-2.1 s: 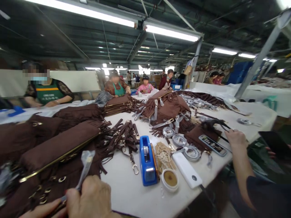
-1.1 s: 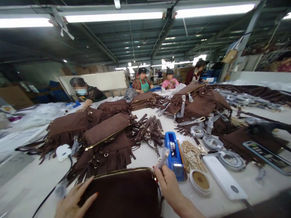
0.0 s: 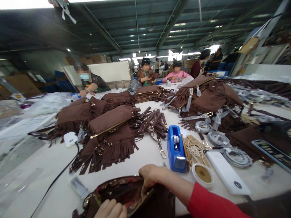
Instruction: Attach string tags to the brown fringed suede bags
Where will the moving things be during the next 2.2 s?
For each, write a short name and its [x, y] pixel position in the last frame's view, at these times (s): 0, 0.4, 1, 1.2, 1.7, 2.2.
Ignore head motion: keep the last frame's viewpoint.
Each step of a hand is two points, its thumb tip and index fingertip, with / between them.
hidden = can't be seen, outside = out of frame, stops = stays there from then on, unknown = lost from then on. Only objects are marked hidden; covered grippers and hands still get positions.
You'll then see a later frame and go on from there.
brown fringed suede bag: [127, 200] [123, 190] [131, 185] [131, 187] stops
right hand: [143, 193]/[141, 182] [134, 177]/[135, 169] [140, 155]/[141, 156] [138, 157]/[138, 158] [117, 182]/[116, 182] [116, 181]/[114, 179]

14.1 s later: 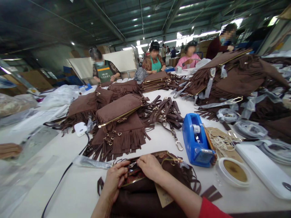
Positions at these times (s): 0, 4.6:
brown fringed suede bag: [143, 191] [153, 171]
left hand: [127, 168]/[129, 162] [130, 159]/[128, 161]
right hand: [138, 161]/[138, 168] [230, 104]/[228, 108]

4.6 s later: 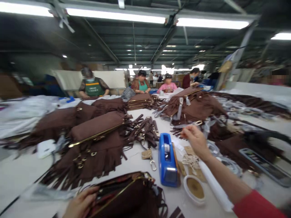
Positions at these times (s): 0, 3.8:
right hand: [184, 128]/[185, 131] [251, 159]/[243, 156]

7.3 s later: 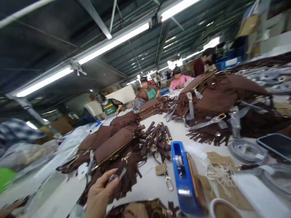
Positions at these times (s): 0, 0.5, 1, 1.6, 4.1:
brown fringed suede bag: [136, 211] outside outside outside outside
coiled strap wrapped in plastic: [114, 179] outside outside outside outside
left hand: [119, 177]/[118, 171] outside outside outside outside

